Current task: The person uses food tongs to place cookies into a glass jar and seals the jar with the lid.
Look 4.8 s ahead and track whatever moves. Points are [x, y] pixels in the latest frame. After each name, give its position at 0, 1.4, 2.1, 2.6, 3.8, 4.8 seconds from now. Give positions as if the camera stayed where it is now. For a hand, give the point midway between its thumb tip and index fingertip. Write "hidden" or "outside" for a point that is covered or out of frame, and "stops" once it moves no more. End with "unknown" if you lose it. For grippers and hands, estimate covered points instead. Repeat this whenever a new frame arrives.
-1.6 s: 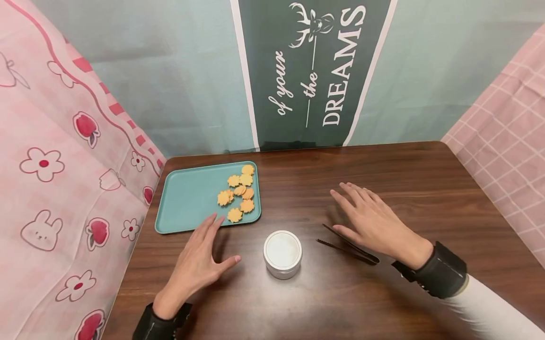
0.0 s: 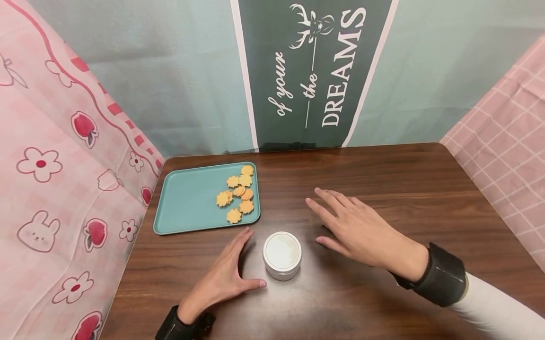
left hand: [263, 259] [277, 260] [282, 258] [285, 256] [291, 256] [293, 260]
right hand: [318, 222] [288, 252] [281, 258] [281, 258] [278, 263] [278, 262]

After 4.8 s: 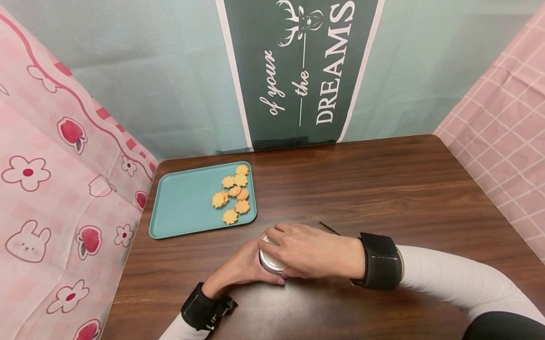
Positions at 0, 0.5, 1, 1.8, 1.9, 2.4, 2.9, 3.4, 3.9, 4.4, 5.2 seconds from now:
right hand: [274, 262] [276, 263] [278, 265] [283, 266] [282, 265] [280, 265] [263, 262] [269, 259] [275, 264] [280, 269] [285, 272]

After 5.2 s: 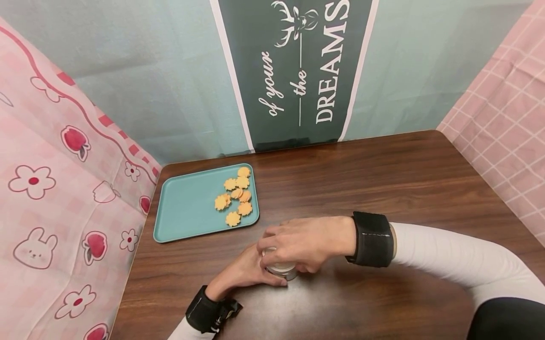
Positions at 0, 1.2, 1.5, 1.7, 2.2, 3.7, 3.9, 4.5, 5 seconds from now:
round white jar lid: [279, 256] [279, 253] [280, 254] [280, 255] [280, 255] [293, 243] [309, 231] [331, 252] [335, 274]
right hand: [287, 272] [272, 265] [278, 262] [278, 264] [278, 266] [296, 252] [311, 241] [330, 256] [336, 283]

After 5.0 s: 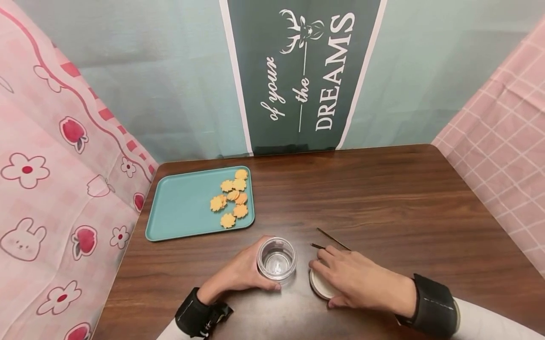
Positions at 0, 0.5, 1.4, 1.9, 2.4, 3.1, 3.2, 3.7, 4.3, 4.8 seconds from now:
dark thin food tongs: [344, 248] [344, 248] [344, 248] [344, 248] [344, 248] [344, 248] [344, 248] [344, 248] [377, 260] [377, 256]
left hand: [287, 268] [288, 269] [288, 269] [289, 270] [289, 270] [288, 270] [287, 269] [279, 269] [254, 259] [247, 249]
right hand: [327, 291] [329, 296] [335, 258] [351, 247] [354, 251] [353, 253] [353, 254] [354, 256] [354, 258] [358, 259]

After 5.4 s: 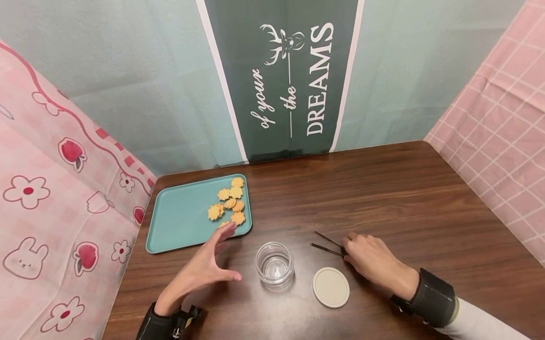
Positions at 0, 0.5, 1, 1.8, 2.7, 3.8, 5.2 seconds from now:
dark thin food tongs: [342, 251] [342, 249] [340, 238] [334, 229] [320, 231] [305, 237] [303, 243]
left hand: [243, 250] [245, 246] [247, 238] [261, 232] [287, 238] [299, 244] [297, 246]
right hand: [354, 259] [354, 256] [354, 243] [350, 232] [339, 232] [328, 237] [322, 244]

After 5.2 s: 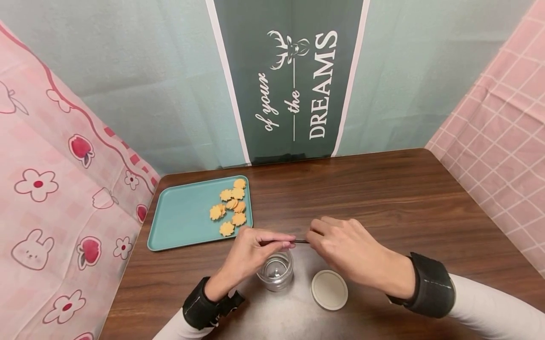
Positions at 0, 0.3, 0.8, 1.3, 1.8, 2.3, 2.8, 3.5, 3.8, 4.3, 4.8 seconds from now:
dark thin food tongs: [304, 242] [303, 241] [301, 241] [301, 244] [300, 244] [300, 247] [300, 250] [300, 252] [303, 251] [312, 246] [316, 242]
left hand: [297, 245] [294, 244] [289, 244] [292, 248] [292, 249] [293, 251] [295, 254] [291, 253] [275, 240] [261, 253] [267, 268]
right hand: [323, 244] [307, 237] [309, 234] [307, 237] [306, 245] [318, 256] [319, 261] [318, 263] [323, 261] [330, 256] [335, 254]

